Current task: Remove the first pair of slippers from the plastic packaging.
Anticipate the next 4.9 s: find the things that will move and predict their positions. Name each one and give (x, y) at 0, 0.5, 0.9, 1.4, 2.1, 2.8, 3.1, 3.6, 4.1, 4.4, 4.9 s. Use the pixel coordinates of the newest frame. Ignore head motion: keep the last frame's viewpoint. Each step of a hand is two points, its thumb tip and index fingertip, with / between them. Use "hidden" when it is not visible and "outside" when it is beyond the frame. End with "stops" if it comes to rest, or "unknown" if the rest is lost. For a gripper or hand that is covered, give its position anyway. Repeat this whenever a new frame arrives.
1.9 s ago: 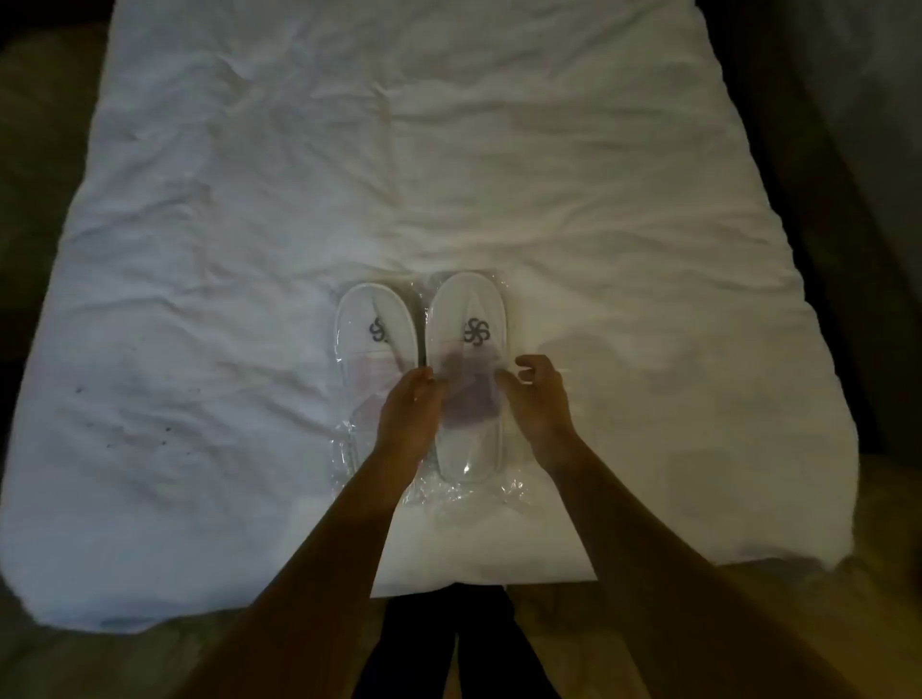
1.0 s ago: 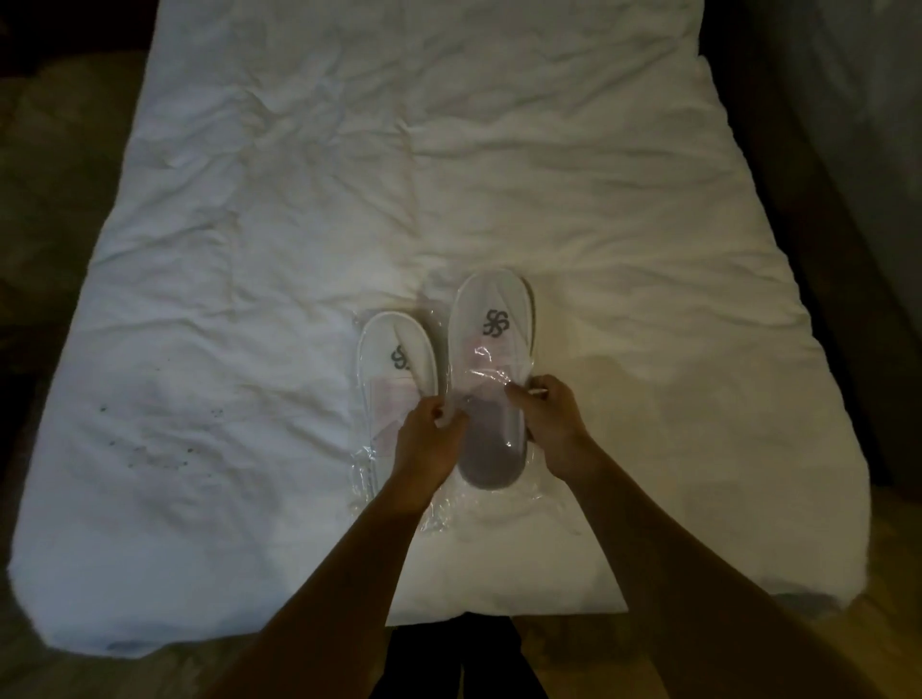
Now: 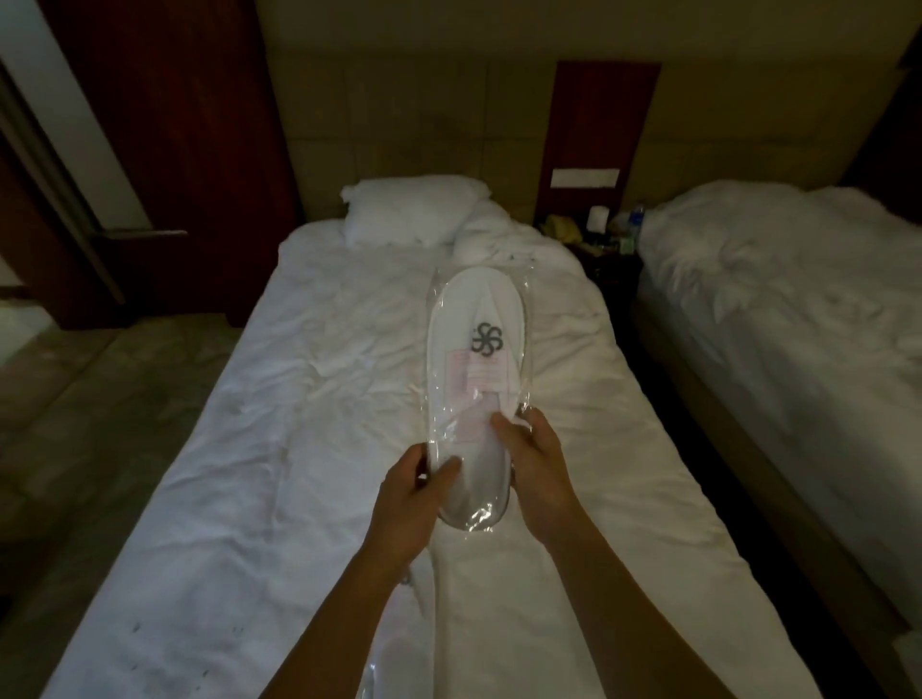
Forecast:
white slipper with flower logo: (475, 396) (473, 372) (462, 357) (489, 328) (532, 288) (484, 276) hidden hidden hidden hidden hidden
white slipper with flower logo: hidden hidden hidden hidden (496, 297) (442, 286) (447, 236) (523, 217) (521, 232) (528, 233) (514, 207)
clear plastic slipper bag: (475, 396) (473, 372) (462, 353) (486, 325) (504, 291) (448, 284) (450, 234) (523, 214) (514, 236) (509, 254) (510, 221)
left hand: (455, 459)/(457, 463) (454, 453)/(449, 431) (450, 440)/(443, 423) (436, 440)/(449, 427) (439, 422)/(420, 414) (438, 409)/(436, 389) (435, 375)/(433, 351) (435, 329)/(423, 295) (418, 344)/(385, 284) (408, 380)/(364, 327) (402, 210)/(363, 188)
right hand: (493, 418)/(491, 408) (480, 406)/(488, 389) (455, 421)/(545, 388) (404, 426)/(518, 393) (448, 429)/(453, 387) (446, 401)/(450, 365) (448, 368)/(462, 335) (467, 322)/(494, 283) (468, 303)/(491, 275) (474, 298)/(494, 275) (472, 292)/(491, 262)

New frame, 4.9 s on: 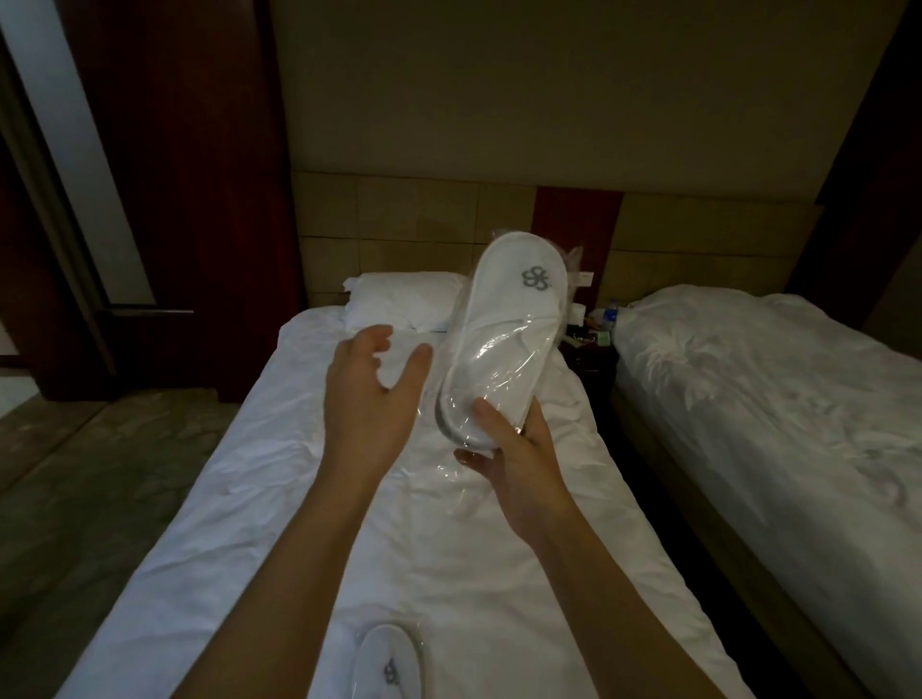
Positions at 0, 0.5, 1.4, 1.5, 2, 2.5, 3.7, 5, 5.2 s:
white slipper with flower logo: (504, 339) (464, 328) (403, 281) (402, 292) (412, 324) (449, 380) (499, 607) outside outside
clear plastic slipper bag: (501, 350) (468, 342) (379, 298) (375, 306) (400, 330) (438, 366) (462, 519) outside outside
left hand: (423, 343)/(393, 322) (468, 379)/(461, 368) (414, 330)/(401, 317) (412, 343)/(400, 328) (423, 395)/(417, 383) (450, 411)/(445, 401) (459, 518)/(450, 530) outside outside
right hand: (472, 402)/(486, 376) (475, 394)/(478, 372) (436, 419)/(439, 411) (438, 412)/(432, 413) (433, 424)/(432, 407) (457, 483)/(462, 453) (535, 663)/(535, 651) outside outside

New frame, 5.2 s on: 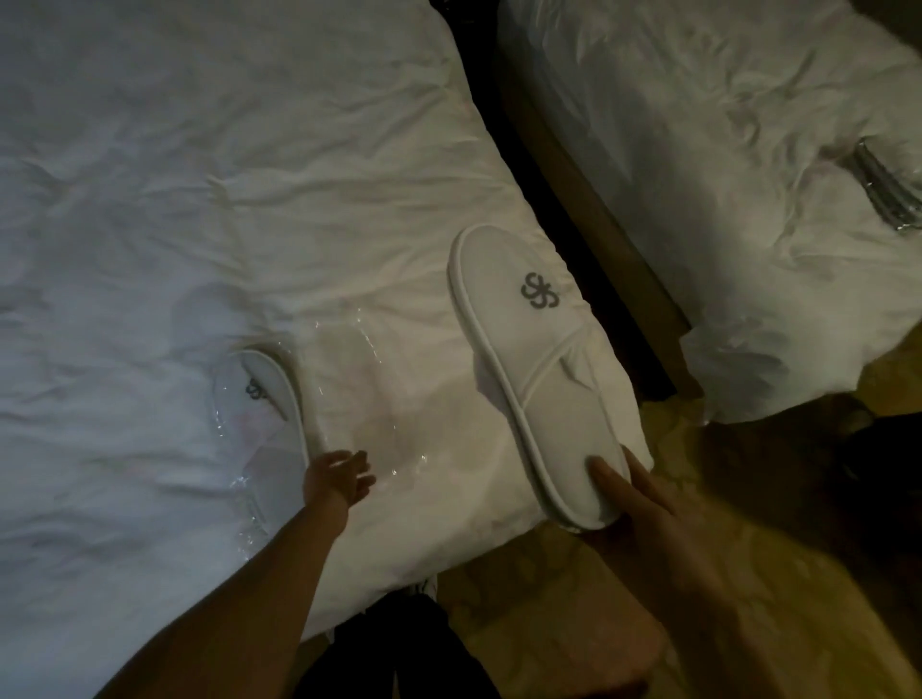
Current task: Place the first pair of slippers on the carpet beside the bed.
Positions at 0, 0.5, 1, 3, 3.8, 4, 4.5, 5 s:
white slipper with flower logo: hidden hidden hidden (302, 416) (282, 479) (269, 502) (158, 599) outside
white slipper with flower logo: (540, 378) (473, 372) (394, 391) (336, 483) (350, 543) (325, 575) outside outside
left hand: (366, 455)/(360, 456) (344, 453)/(319, 467) (265, 484)/(235, 483) (283, 493)/(301, 484) (269, 543)/(241, 465) (243, 573)/(229, 482) (84, 672)/(128, 546) outside
right hand: (593, 466)/(574, 436) (517, 461)/(501, 434) (419, 461)/(416, 443) (374, 364)/(391, 367) (420, 428)/(428, 423) (412, 473)/(421, 469) (284, 692)/(311, 673) outside

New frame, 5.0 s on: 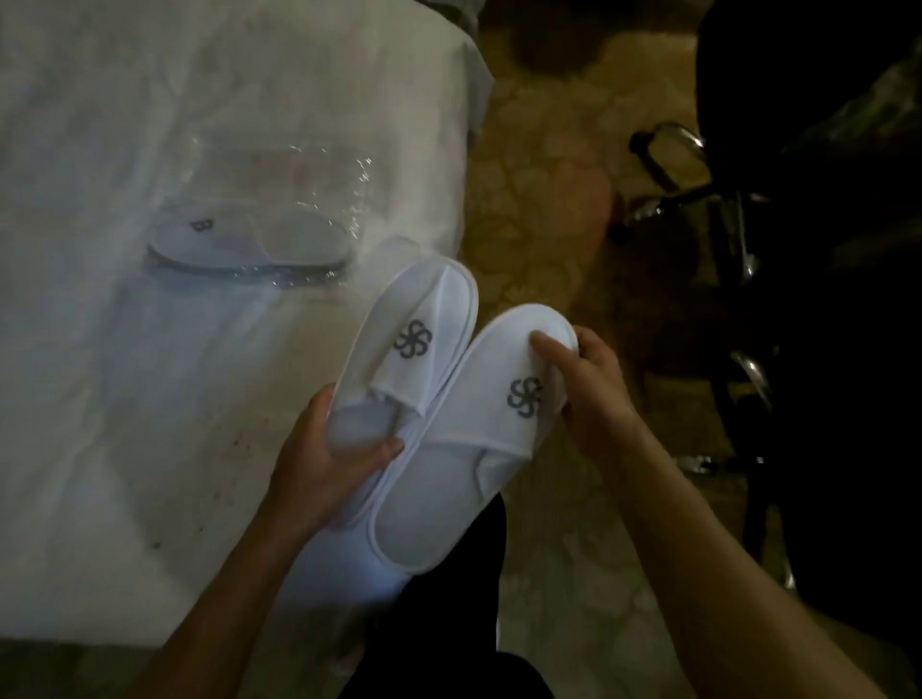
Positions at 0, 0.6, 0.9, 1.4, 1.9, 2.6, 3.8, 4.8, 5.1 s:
white slipper with flower logo: (396, 382) (385, 594) outside outside outside (335, 640) (359, 610) stops
white slipper with flower logo: (473, 438) outside outside outside outside (313, 698) (346, 658) stops
left hand: (400, 444)/(340, 382) (337, 690)/(337, 584) outside outside outside/(234, 694) (304, 666)/(329, 617) (341, 633)/(360, 593) (363, 642)/(390, 627) (365, 641)/(392, 624)
right hand: (532, 332)/(543, 329) (533, 665)/(550, 661) outside outside outside outside (397, 667)/(414, 673) (338, 669)/(388, 674) (338, 667)/(387, 674)

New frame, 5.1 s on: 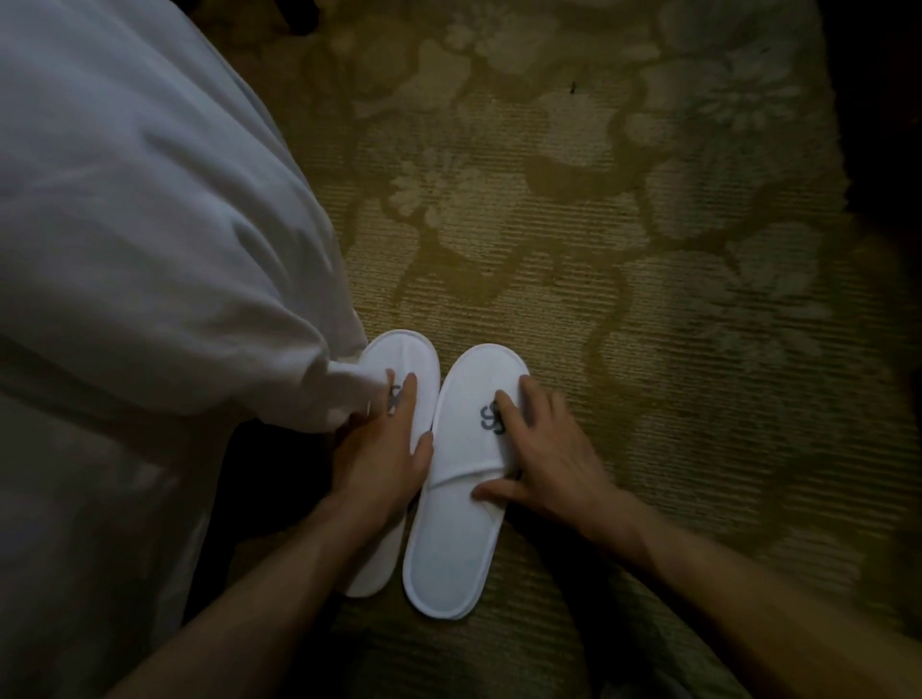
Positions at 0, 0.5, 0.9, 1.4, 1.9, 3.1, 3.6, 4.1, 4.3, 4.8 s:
white slipper with flower logo: (383, 458) (381, 454) (378, 450) (379, 447) (368, 424) stops
white slipper with flower logo: (465, 478) (464, 475) (464, 472) (469, 468) (439, 451) stops
left hand: (430, 427)/(407, 366) (417, 415)/(402, 359) (413, 407)/(399, 353) (412, 401)/(397, 350) (424, 447)/(390, 384) (401, 570)/(386, 515) (374, 424)/(341, 359) unknown
right hand: (471, 492)/(499, 387) (470, 490)/(498, 385) (463, 485)/(497, 381) (461, 478)/(500, 378) (481, 480)/(502, 387) (493, 508)/(498, 457) (414, 418)/(441, 352) unknown

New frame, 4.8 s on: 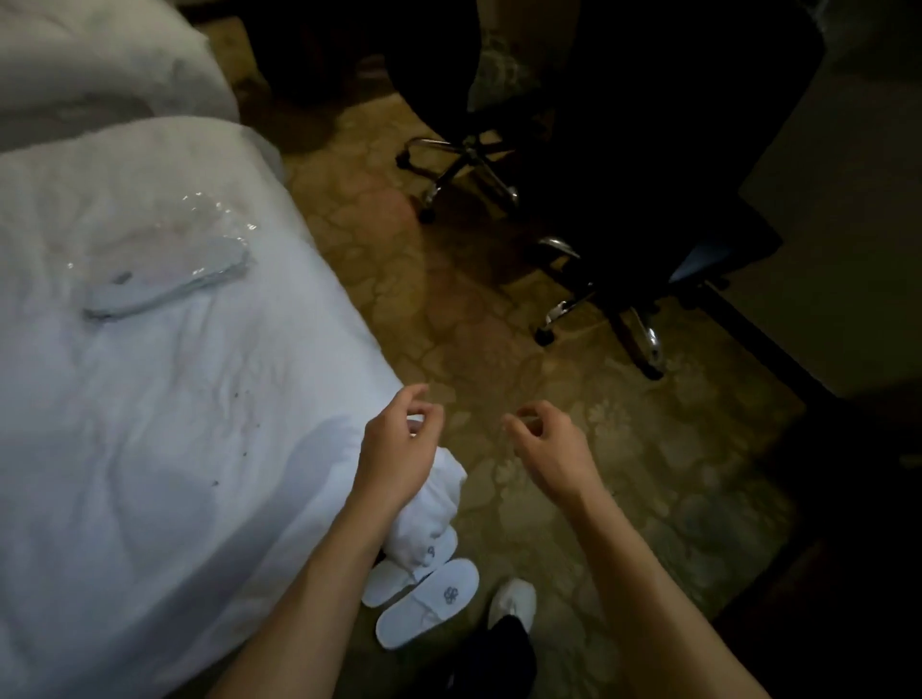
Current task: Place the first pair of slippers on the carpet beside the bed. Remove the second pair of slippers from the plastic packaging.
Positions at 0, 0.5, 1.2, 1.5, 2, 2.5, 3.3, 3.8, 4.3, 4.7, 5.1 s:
plastic-wrapped pair of white slippers: (167, 277) (167, 277) (167, 277) (167, 277) (167, 277) (167, 277) (167, 277) (158, 268) (11, 229) outside outside
left hand: (434, 400)/(427, 381) (418, 327)/(402, 317) (324, 158)/(309, 168) (296, 168)/(281, 184) (221, 188)/(212, 205) (191, 210)/(186, 230) (215, 260)/(216, 272) (184, 249)/(188, 261) (62, 187)/(62, 215) (66, 161)/(44, 166) outside
right hand: (506, 410)/(514, 407) (503, 295)/(506, 292) (371, 126)/(370, 141) (320, 103)/(318, 120) (224, 132)/(227, 143) (190, 185)/(194, 196) (215, 244)/(205, 249) (190, 236)/(174, 236) (60, 196)/(67, 214) (39, 171)/(36, 163) outside

